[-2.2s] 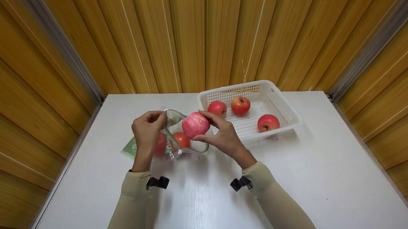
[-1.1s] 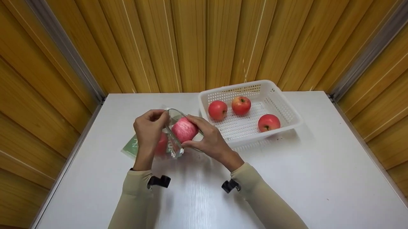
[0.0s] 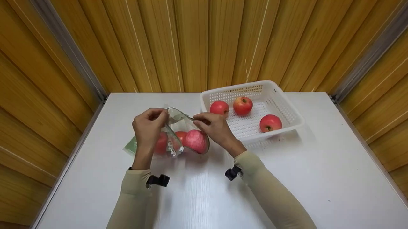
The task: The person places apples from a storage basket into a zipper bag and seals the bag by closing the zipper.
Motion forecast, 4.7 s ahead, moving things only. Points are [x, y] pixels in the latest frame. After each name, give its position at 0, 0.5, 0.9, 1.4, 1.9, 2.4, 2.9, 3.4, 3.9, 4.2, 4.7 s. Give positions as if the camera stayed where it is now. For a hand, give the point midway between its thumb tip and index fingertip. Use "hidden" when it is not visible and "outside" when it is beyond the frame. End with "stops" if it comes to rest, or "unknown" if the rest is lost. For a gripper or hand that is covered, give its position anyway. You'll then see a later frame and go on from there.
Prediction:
clear zipper bag with green trim: [170, 134] [171, 135] [171, 131] [171, 136] [171, 133] [176, 121] [174, 120] [177, 123] [179, 124] stops
pink streaked apple: [196, 141] [196, 141] [196, 141] [196, 141] [196, 142] [175, 127] [166, 132] [169, 137] [173, 138] stops
left hand: [169, 112] [175, 120] [182, 141] [196, 166] [186, 157] [144, 128] [146, 126] [160, 131] [175, 130] [176, 122] [178, 116]
right hand: [197, 122] [197, 119] [199, 116] [202, 115] [204, 114] [209, 109] [208, 105] stops

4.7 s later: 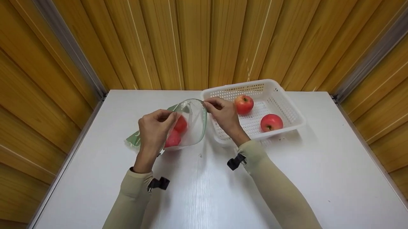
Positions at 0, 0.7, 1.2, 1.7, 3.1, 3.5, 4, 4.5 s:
right hand: [207, 105] [208, 107] [212, 108] [226, 107] [260, 113] [265, 117] [269, 121] [269, 122]

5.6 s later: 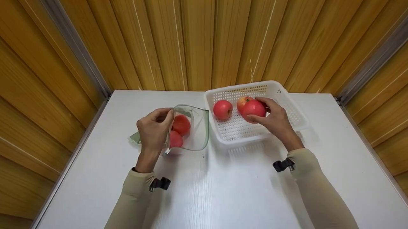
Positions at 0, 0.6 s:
red apple: [254, 111] [232, 112]
right hand: [255, 110] [232, 112]

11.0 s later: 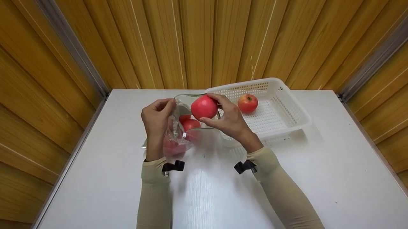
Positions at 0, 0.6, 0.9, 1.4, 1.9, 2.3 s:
red apple: [204, 108] [200, 114] [199, 134] stops
right hand: [207, 109] [201, 115] [201, 115] [208, 110] [220, 102] [230, 98]

